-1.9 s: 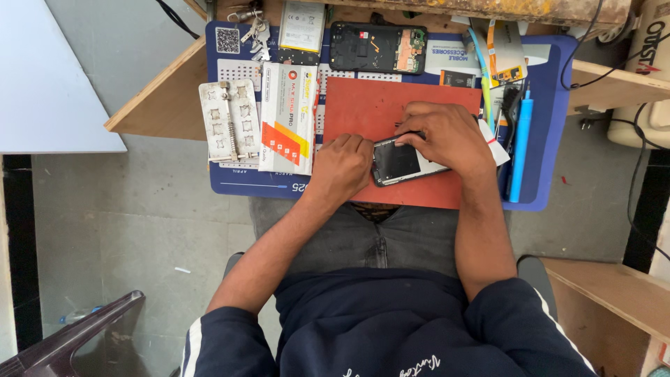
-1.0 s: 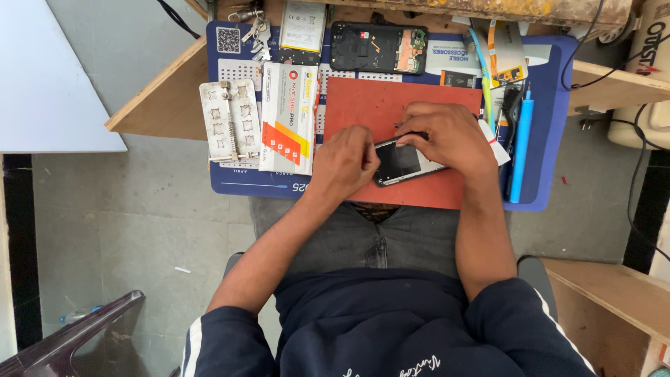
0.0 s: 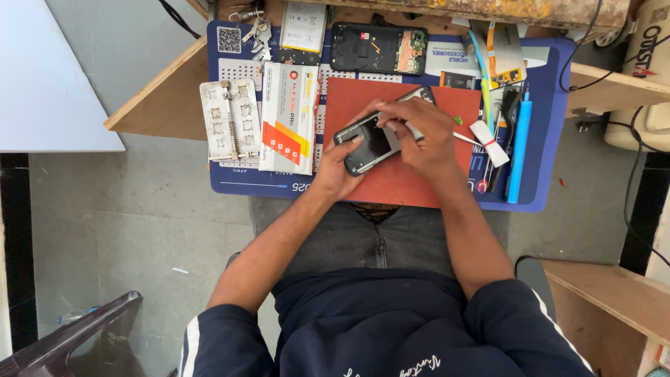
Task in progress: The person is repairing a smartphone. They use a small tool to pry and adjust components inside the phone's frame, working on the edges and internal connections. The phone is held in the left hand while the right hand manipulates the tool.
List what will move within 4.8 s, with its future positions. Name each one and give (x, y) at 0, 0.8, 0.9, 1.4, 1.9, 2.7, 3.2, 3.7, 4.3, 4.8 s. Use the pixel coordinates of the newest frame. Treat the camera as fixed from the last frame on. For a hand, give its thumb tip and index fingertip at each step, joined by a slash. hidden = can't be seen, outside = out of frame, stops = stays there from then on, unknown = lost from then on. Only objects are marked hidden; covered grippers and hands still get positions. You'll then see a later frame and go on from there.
left hand: (361, 142)/(377, 106) (366, 164)/(377, 107) (370, 162)/(376, 108) (374, 160)/(379, 109) (376, 158)/(381, 113) (378, 160)/(383, 126) (380, 159)/(383, 116) stops
right hand: (394, 125)/(380, 112) (368, 137)/(363, 130) (366, 139)/(359, 132) (373, 134)/(360, 123) (358, 140)/(355, 132) (360, 139)/(355, 134) (358, 138)/(356, 133) (359, 143)/(357, 136) stops

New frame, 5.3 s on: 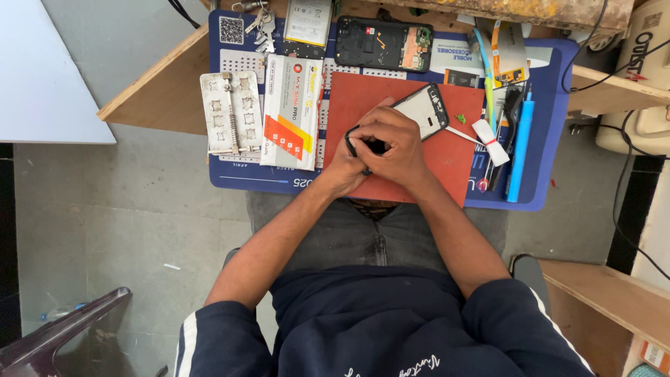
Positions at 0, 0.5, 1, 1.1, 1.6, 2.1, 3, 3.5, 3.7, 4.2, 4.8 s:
left hand: (380, 155)/(384, 114) (381, 158)/(384, 110) (378, 159)/(383, 109) (380, 159)/(384, 109) (380, 160)/(383, 110) (380, 159)/(383, 110) (381, 156)/(383, 117) (383, 161)/(389, 122) (382, 162)/(389, 123) (386, 163)/(388, 135) (385, 164)/(387, 135)

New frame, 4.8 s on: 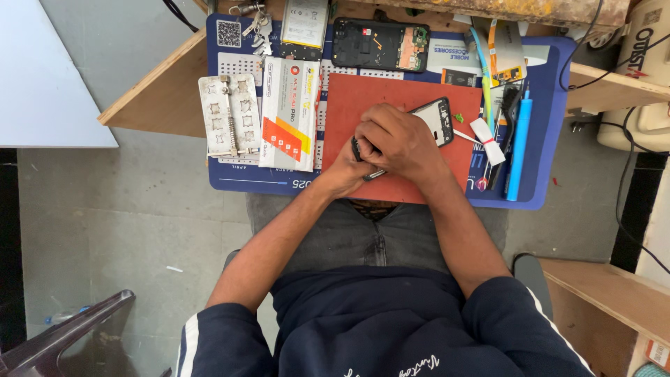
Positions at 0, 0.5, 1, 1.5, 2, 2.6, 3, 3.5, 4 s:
smartphone frame with silver and black plate: (403, 138) (403, 137) (404, 140) (404, 139) (403, 140) (395, 132) (390, 126) stops
left hand: (384, 164)/(386, 135) (381, 166)/(388, 128) (384, 166)/(391, 137) (382, 164)/(387, 133) (383, 166)/(386, 137) (373, 158)/(377, 116) (370, 160)/(378, 99) (379, 155)/(381, 100) (381, 149)/(382, 101)
right hand: (362, 138)/(365, 132) (370, 139)/(377, 133) (362, 140)/(361, 130) (361, 141)/(363, 134) (361, 138)/(366, 134) (380, 131)/(364, 118) (365, 137)/(360, 128) (359, 142)/(357, 135) (357, 146)/(355, 139)

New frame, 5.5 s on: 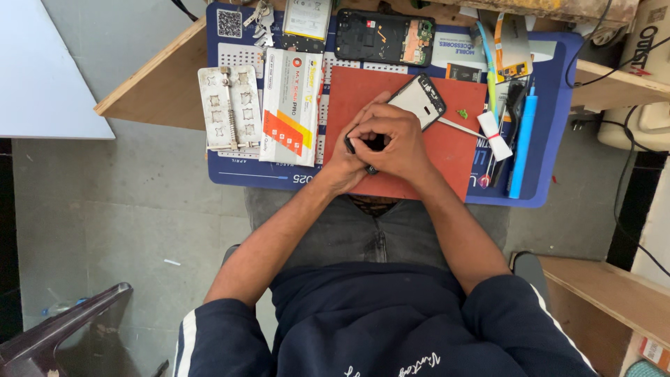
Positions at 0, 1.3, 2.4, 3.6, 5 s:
left hand: (382, 156)/(382, 98) (382, 154)/(383, 97) (379, 154)/(380, 99) (380, 162)/(386, 118) (380, 158)/(385, 121)

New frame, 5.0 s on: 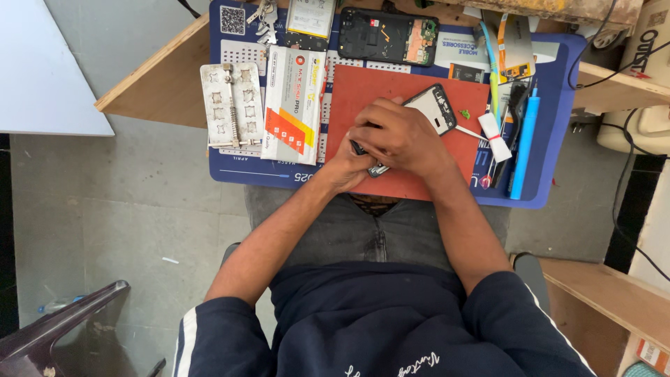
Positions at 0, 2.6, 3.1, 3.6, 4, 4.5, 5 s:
smartphone frame with silver and black plate: (404, 130) (411, 136) (412, 138) (409, 132) (413, 149) (414, 155) (406, 139)
left hand: (381, 158)/(386, 121) (384, 164)/(409, 107) (385, 162)/(409, 109) (387, 153)/(405, 105) (387, 156)/(407, 120) (385, 155)/(413, 123) (382, 152)/(403, 105)

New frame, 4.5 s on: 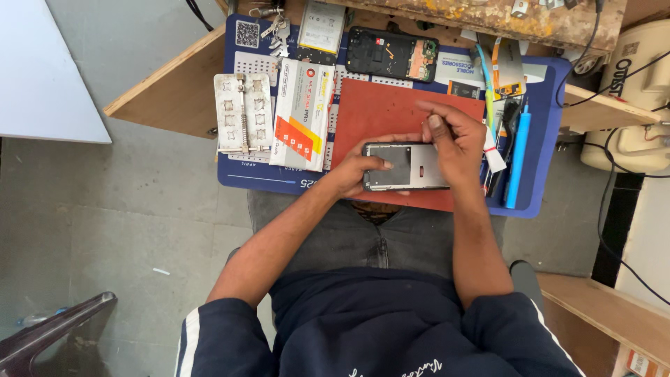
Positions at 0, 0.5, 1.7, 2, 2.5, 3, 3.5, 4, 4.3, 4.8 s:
smartphone frame with silver and black plate: (414, 167) (406, 150) (400, 130) (404, 134) stops
left hand: (386, 165)/(412, 136) (383, 162)/(403, 119) (388, 156)/(388, 107) (387, 163)/(391, 110) (382, 172)/(395, 110) (379, 172)/(394, 109) (380, 171)/(392, 111) (386, 174)/(396, 113) (386, 173)/(391, 112) (349, 123)/(397, 114)
right hand: (426, 117)/(419, 105) (408, 135)/(402, 126) (372, 149)/(367, 135) (372, 147)/(371, 139) (369, 148)/(371, 141) (367, 149)/(368, 142) (370, 154)/(369, 145) (364, 149)/(370, 145) (363, 149)/(371, 144) (367, 145)/(370, 137)

